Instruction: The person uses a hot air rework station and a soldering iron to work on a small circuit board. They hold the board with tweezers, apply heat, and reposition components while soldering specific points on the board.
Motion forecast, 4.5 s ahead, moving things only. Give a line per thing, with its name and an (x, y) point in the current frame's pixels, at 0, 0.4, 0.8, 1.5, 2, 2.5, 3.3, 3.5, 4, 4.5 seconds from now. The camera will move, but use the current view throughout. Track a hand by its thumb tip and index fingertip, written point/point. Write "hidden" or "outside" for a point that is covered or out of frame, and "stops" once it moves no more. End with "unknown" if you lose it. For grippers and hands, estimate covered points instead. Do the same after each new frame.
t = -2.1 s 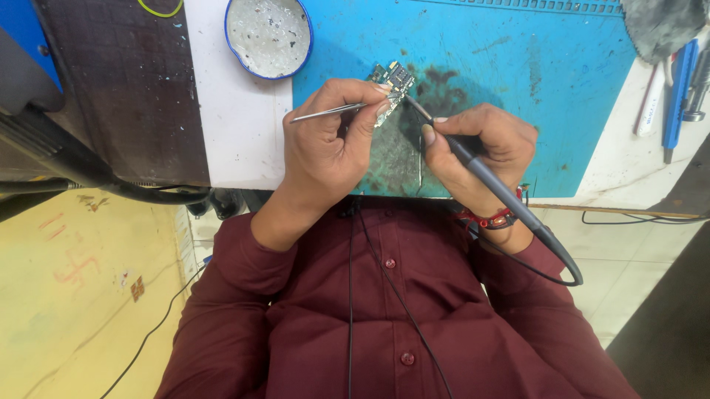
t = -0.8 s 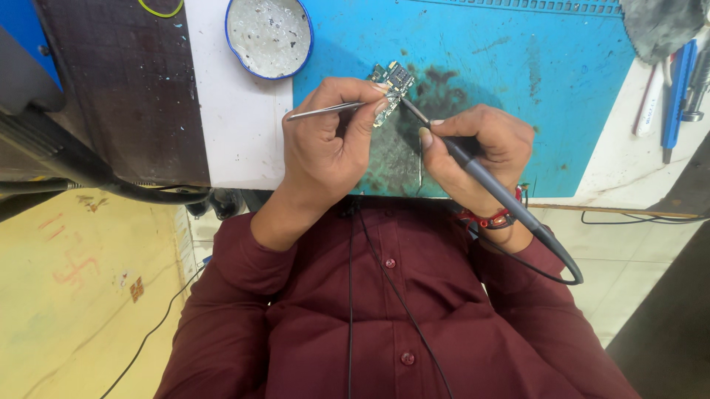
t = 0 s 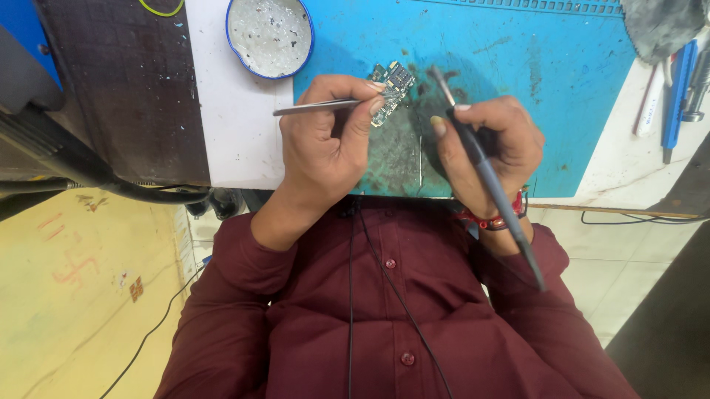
grey soldering iron: (486, 172) (499, 178) stops
right hand: (438, 119)/(460, 111) (424, 134)/(443, 124) (416, 135)/(439, 124) stops

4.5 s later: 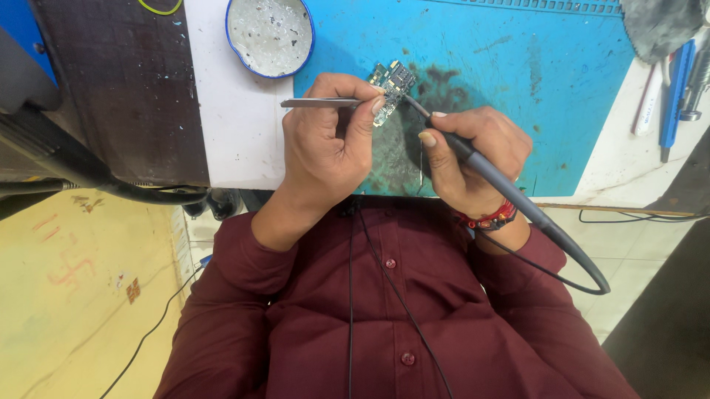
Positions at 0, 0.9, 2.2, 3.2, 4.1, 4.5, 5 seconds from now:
right hand: (418, 131)/(440, 121) (413, 139)/(434, 128) stops

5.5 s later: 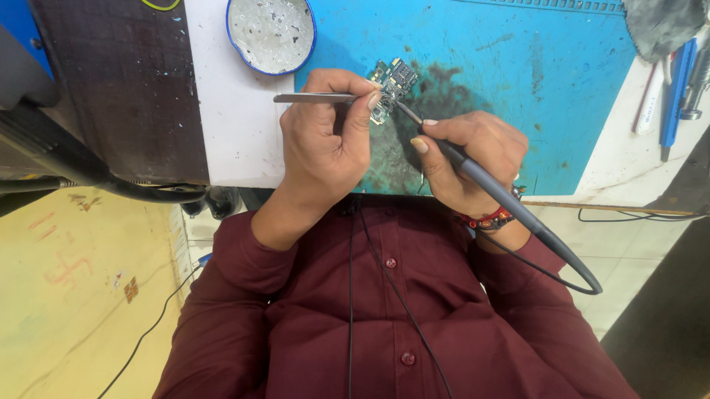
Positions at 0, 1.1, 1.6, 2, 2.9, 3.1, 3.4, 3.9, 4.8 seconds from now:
grey soldering iron: (486, 182) (498, 171) (489, 140) (499, 133) (499, 136) (500, 136) (507, 138) (494, 166) (493, 134)
metal tweezers: (326, 99) (320, 83) hidden hidden hidden hidden hidden outside outside
left hand: (372, 90)/(366, 88) (372, 81)/(358, 72) (408, 141)/(403, 104) (348, 171)/(351, 159) (337, 187)/(328, 181) (362, 167)/(371, 143) (366, 111)/(368, 88) (355, 140)/(354, 126) (313, 203)/(304, 201)
right hand: (413, 136)/(434, 128) (454, 119)/(467, 104) (462, 94)/(482, 70) (479, 69)/(484, 47) (468, 73)/(492, 49) (470, 75)/(489, 51) (491, 82)/(498, 51) (473, 130)/(470, 106) (479, 90)/(493, 53)

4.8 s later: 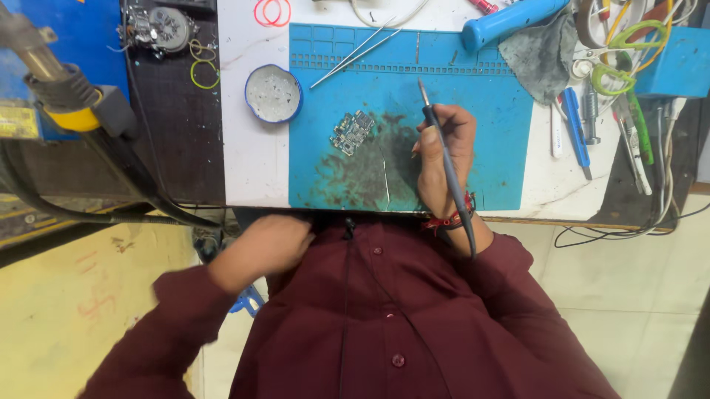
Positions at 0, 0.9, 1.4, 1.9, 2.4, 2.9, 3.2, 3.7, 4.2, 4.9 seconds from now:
grey soldering iron: (447, 164) (440, 198) (442, 196) (441, 194) (441, 194) (445, 195) (446, 191) (444, 190) (444, 191) (448, 194)
metal tweezers: (353, 57) (353, 57) (353, 57) (353, 57) (353, 57) (353, 57) (353, 57) (339, 65) (284, 134) (335, 142)
left hand: (313, 236)/(306, 237) (367, 159)/(357, 112) (368, 159)/(360, 114) (367, 158)/(360, 115) (366, 158)/(361, 115) (370, 156)/(360, 117) (337, 106)/(322, 68) (319, 84)/(310, 91) (304, 129)/(294, 121) (365, 139)/(357, 135)
right hand: (429, 132)/(439, 107) (406, 169)/(414, 165) (407, 167)/(415, 164) (405, 164)/(413, 162) (406, 164)/(414, 161) (410, 165)/(418, 162) (412, 162)/(421, 156) (408, 160)/(418, 154) (408, 161)/(418, 155) (411, 165)/(420, 165)

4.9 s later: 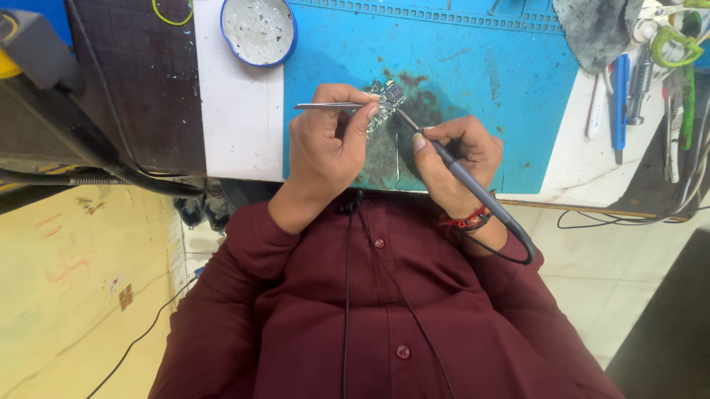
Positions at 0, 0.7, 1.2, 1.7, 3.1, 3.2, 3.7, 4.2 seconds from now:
grey soldering iron: (460, 172) (459, 172) (459, 172) (460, 171) (469, 170) (471, 167) (497, 152) (472, 166)
right hand: (422, 135)/(433, 136) (421, 135)/(431, 135) (420, 135)/(431, 134) (421, 132)/(430, 133) (427, 133)/(434, 132) (429, 131)/(435, 130) (451, 121)/(452, 122) (426, 129)/(434, 131)

